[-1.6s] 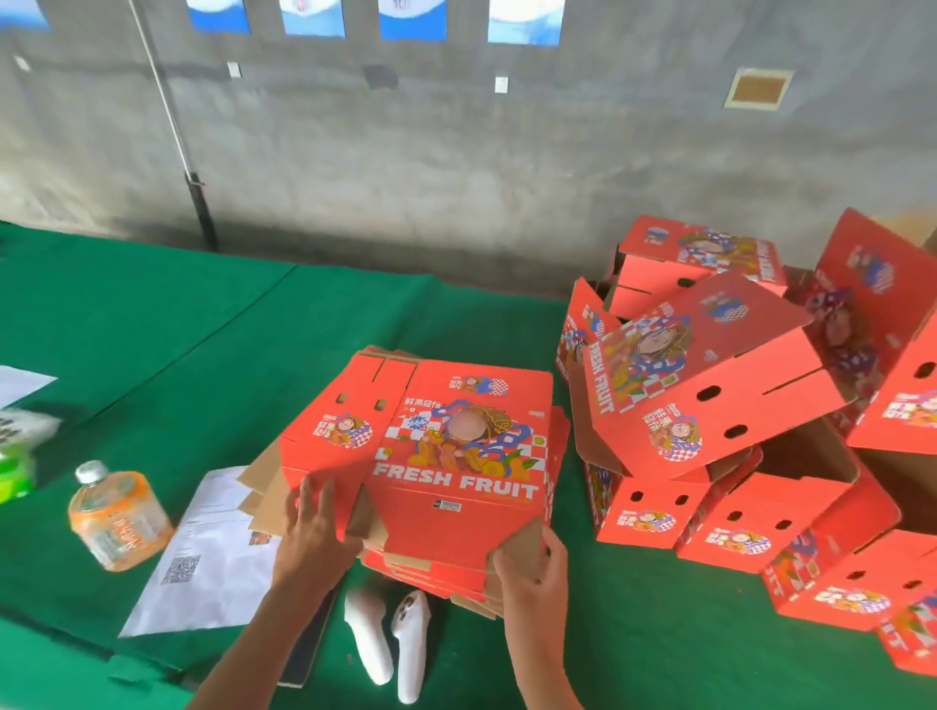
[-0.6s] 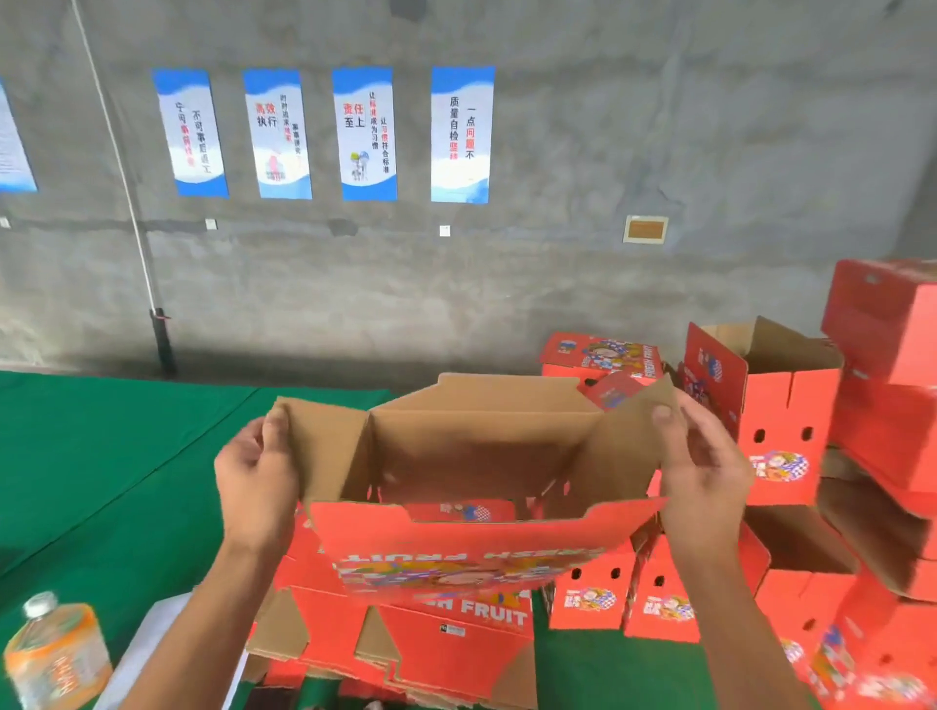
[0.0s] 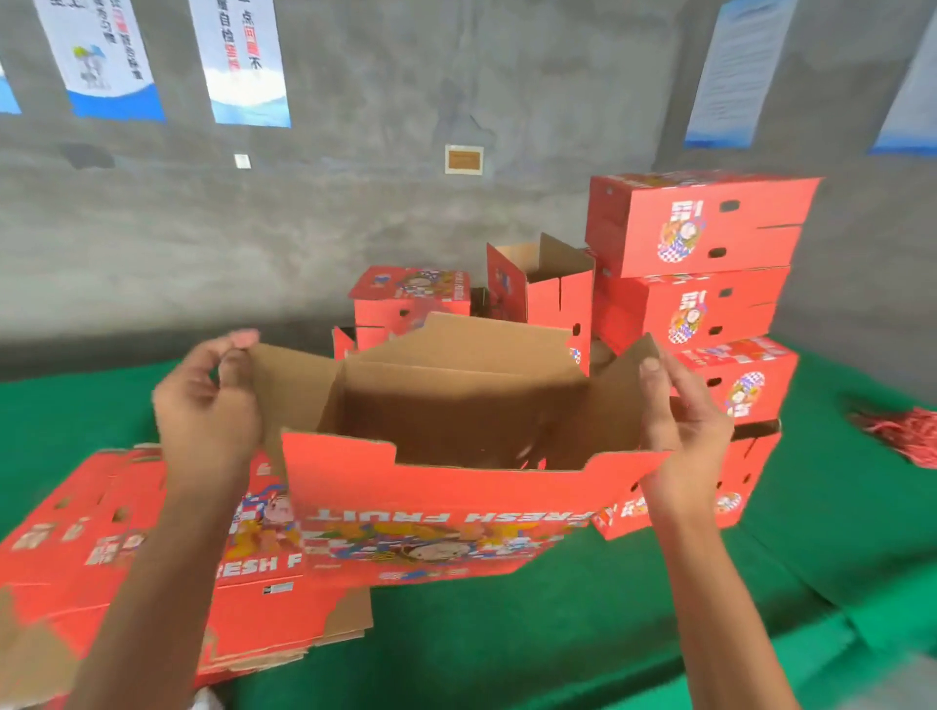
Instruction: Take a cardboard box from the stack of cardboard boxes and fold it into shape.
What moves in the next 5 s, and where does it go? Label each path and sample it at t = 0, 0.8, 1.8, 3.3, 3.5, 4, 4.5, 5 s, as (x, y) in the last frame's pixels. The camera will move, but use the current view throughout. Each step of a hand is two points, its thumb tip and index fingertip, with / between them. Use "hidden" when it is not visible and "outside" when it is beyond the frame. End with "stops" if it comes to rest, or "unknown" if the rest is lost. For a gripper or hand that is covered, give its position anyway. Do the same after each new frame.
red Fresh Fruit cardboard box: (454, 461) (488, 563) (479, 552) (486, 568) (486, 571) (473, 580) (451, 580) (494, 456)
left hand: (236, 354)/(258, 333) (353, 482)/(388, 472) (408, 513)/(434, 450) (463, 508)/(434, 475) (472, 520)/(426, 474) (448, 489)/(407, 471) (413, 494)/(390, 481) (393, 394)/(398, 405)
right hand: (652, 366)/(645, 351) (608, 504)/(604, 496) (547, 504)/(543, 452) (510, 518)/(522, 481) (505, 523)/(526, 489) (574, 620)/(563, 621) (567, 614)/(538, 569) (576, 418)/(575, 404)

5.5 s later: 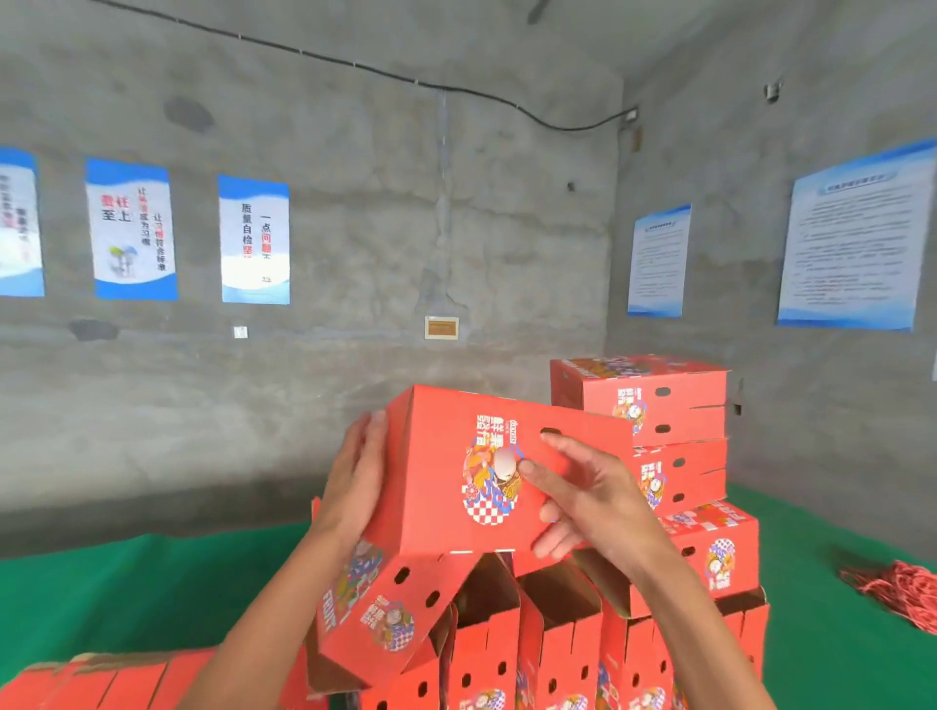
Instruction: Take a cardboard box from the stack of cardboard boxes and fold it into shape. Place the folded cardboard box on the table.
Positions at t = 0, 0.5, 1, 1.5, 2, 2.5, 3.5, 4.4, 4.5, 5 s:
red Fresh Fruit cardboard box: (490, 476) (637, 325) (666, 301) (656, 335) (634, 340) hidden hidden hidden hidden hidden
red Fresh Fruit cardboard box: (132, 684) (132, 684) (132, 684) (132, 684) (132, 684) (132, 684) outside (115, 651) (118, 692) (131, 701)
left hand: (376, 412)/(384, 410) (558, 318)/(557, 323) (612, 297)/(601, 307) (593, 355)/(586, 339) (476, 432)/(477, 410) (179, 622)/(172, 595) outside outside outside outside
right hand: (520, 468)/(538, 428) (626, 359)/(642, 317) (646, 338)/(665, 296) (654, 365)/(644, 342) (490, 452)/(489, 430) (248, 619)/(252, 592) outside (264, 522)/(262, 509) (269, 538)/(258, 526) (293, 551)/(292, 542)

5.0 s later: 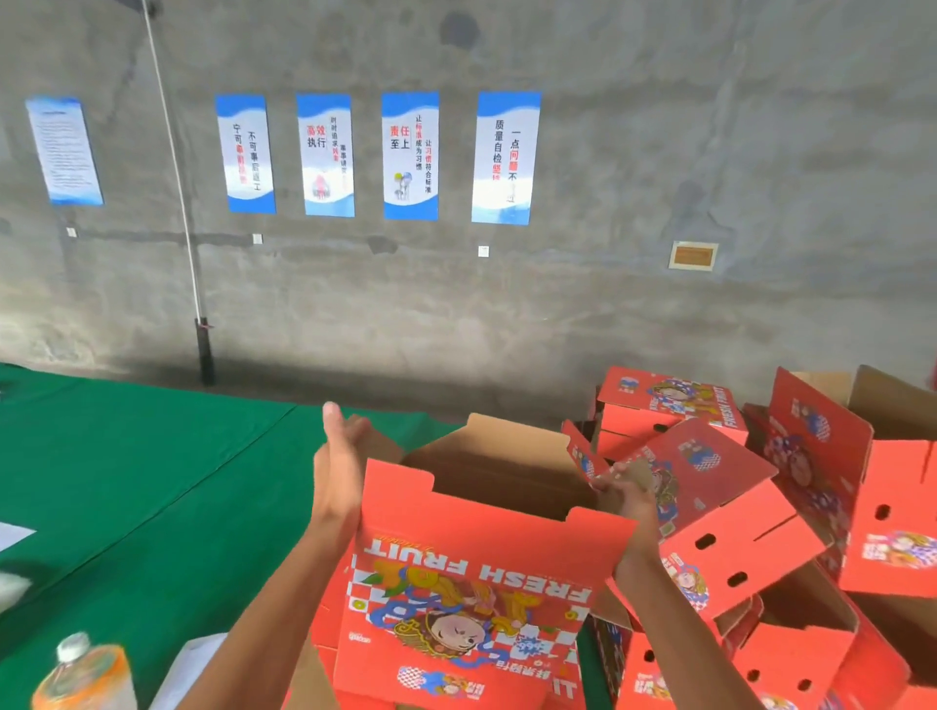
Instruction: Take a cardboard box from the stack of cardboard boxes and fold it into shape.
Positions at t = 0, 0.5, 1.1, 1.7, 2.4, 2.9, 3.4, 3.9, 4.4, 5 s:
red Fresh Fruit cardboard box: (476, 571) (454, 497) (453, 481) (437, 481) (444, 494) (451, 503) (445, 504) (424, 488) (412, 486) (412, 490)
left hand: (328, 406)/(375, 423) (326, 352)/(375, 388) (424, 425)/(440, 372) (407, 419)/(427, 386) (405, 422)/(430, 399) (466, 451)/(455, 420) (453, 427)/(436, 408) (415, 405)/(388, 408) (398, 400)/(374, 407) (394, 401)/(373, 408)
right hand: (601, 482)/(597, 472) (561, 438)/(552, 434) (533, 412)/(524, 401) (502, 388)/(504, 411) (529, 403)/(509, 418) (492, 450)/(493, 433) (553, 422)/(542, 460) (531, 479)/(514, 473) (529, 481)/(517, 477) (527, 500)/(516, 495)

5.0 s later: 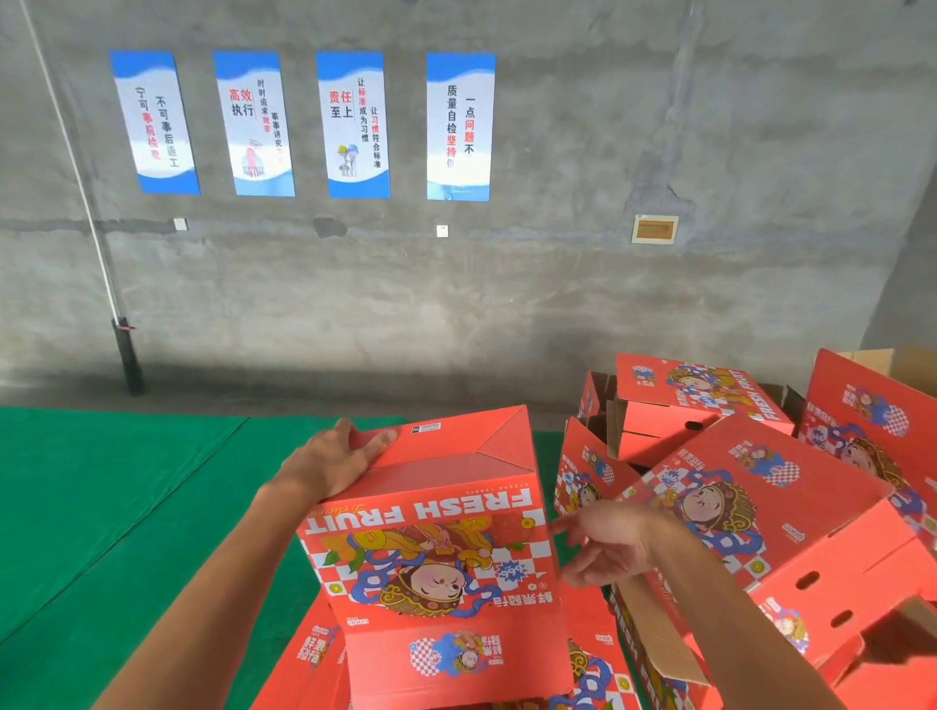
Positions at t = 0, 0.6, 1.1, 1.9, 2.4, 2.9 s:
red Fresh Fruit cardboard box: (436, 559) (429, 554) (444, 496) (513, 467) (523, 452) (529, 449)
left hand: (393, 432)/(361, 439) (375, 435)/(347, 441) (359, 414)/(350, 440) (494, 474)/(488, 453) (516, 469)/(503, 459) (501, 472)/(511, 456)
right hand: (574, 542)/(553, 532) (560, 518)/(529, 500) (553, 471)/(529, 440) (514, 521)/(499, 486) (523, 515)/(511, 485) (526, 508)/(520, 485)

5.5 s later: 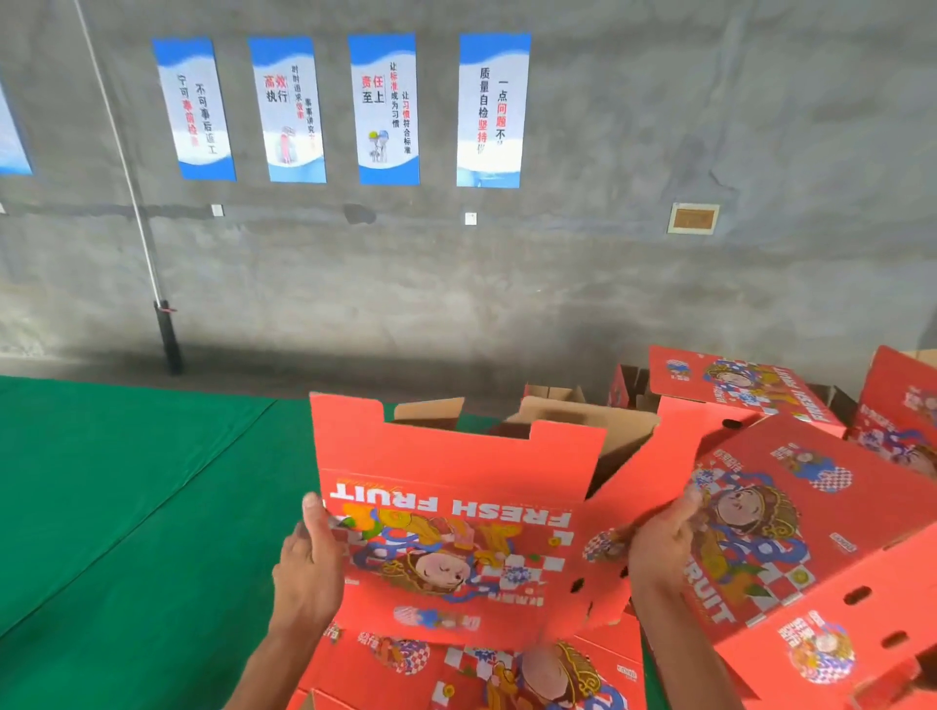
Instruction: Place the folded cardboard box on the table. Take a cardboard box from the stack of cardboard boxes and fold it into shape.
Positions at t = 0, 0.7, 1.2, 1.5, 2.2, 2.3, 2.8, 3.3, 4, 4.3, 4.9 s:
red Fresh Fruit cardboard box: (490, 520) (510, 541) (522, 528) (512, 534) (512, 521) (510, 520) (500, 552) (487, 553) (415, 518) (397, 478) (456, 444)
left hand: (302, 500)/(344, 526) (437, 476)/(396, 400) (441, 436)/(421, 389) (437, 444)/(461, 395) (492, 428)/(504, 375) (486, 433)/(496, 367) (509, 463)/(506, 435) (504, 438)/(469, 413) (375, 414)/(359, 407) (307, 390)/(324, 403) (428, 427)/(418, 408)
right hand: (697, 492)/(652, 496) (631, 443)/(610, 442) (684, 437)/(636, 428) (634, 444)/(638, 411) (599, 445)/(576, 427) (586, 460)/(574, 430) (549, 483)/(549, 450) (617, 429)/(599, 456) (529, 490)/(524, 511) (501, 468)/(481, 437) (451, 498)/(435, 466)

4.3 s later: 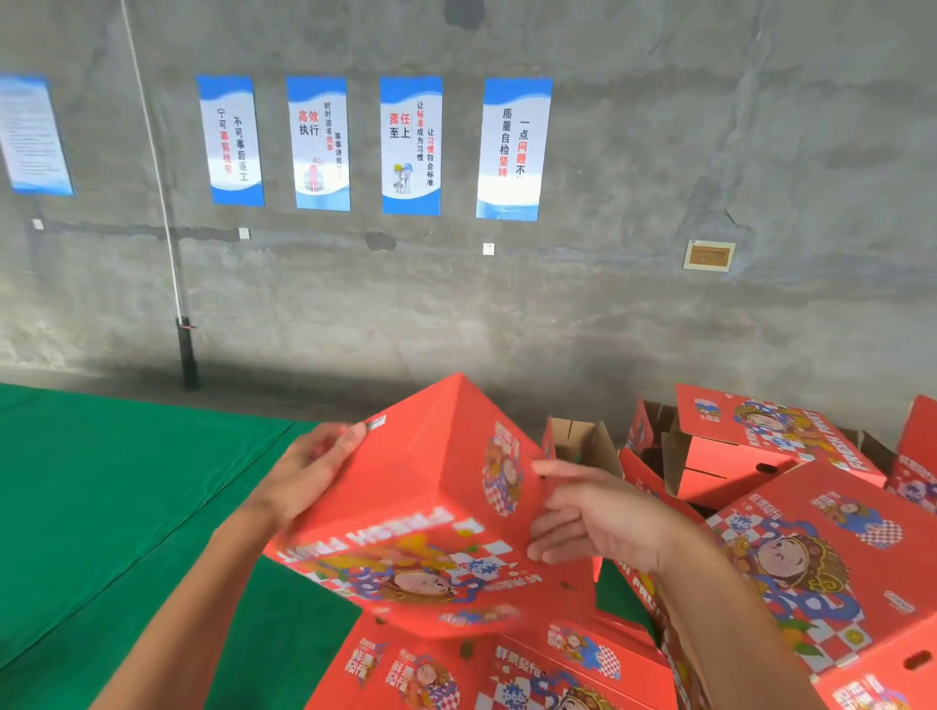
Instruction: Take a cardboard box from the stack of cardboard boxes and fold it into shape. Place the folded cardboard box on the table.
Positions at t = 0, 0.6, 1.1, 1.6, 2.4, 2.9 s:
red Fresh Fruit cardboard box: (439, 512) (490, 474) (506, 454) (517, 468) (522, 493) (522, 493)
red Fresh Fruit cardboard box: (483, 673) (483, 673) (483, 673) (483, 673) (532, 707) outside
left hand: (360, 422)/(369, 434) (467, 461)/(454, 440) (495, 464)/(481, 444) (482, 506)/(486, 499) (420, 674)/(399, 643) outside
right hand: (546, 507)/(524, 474) (485, 534)/(468, 499) (493, 515)/(489, 485) (505, 544)/(505, 524) outside outside

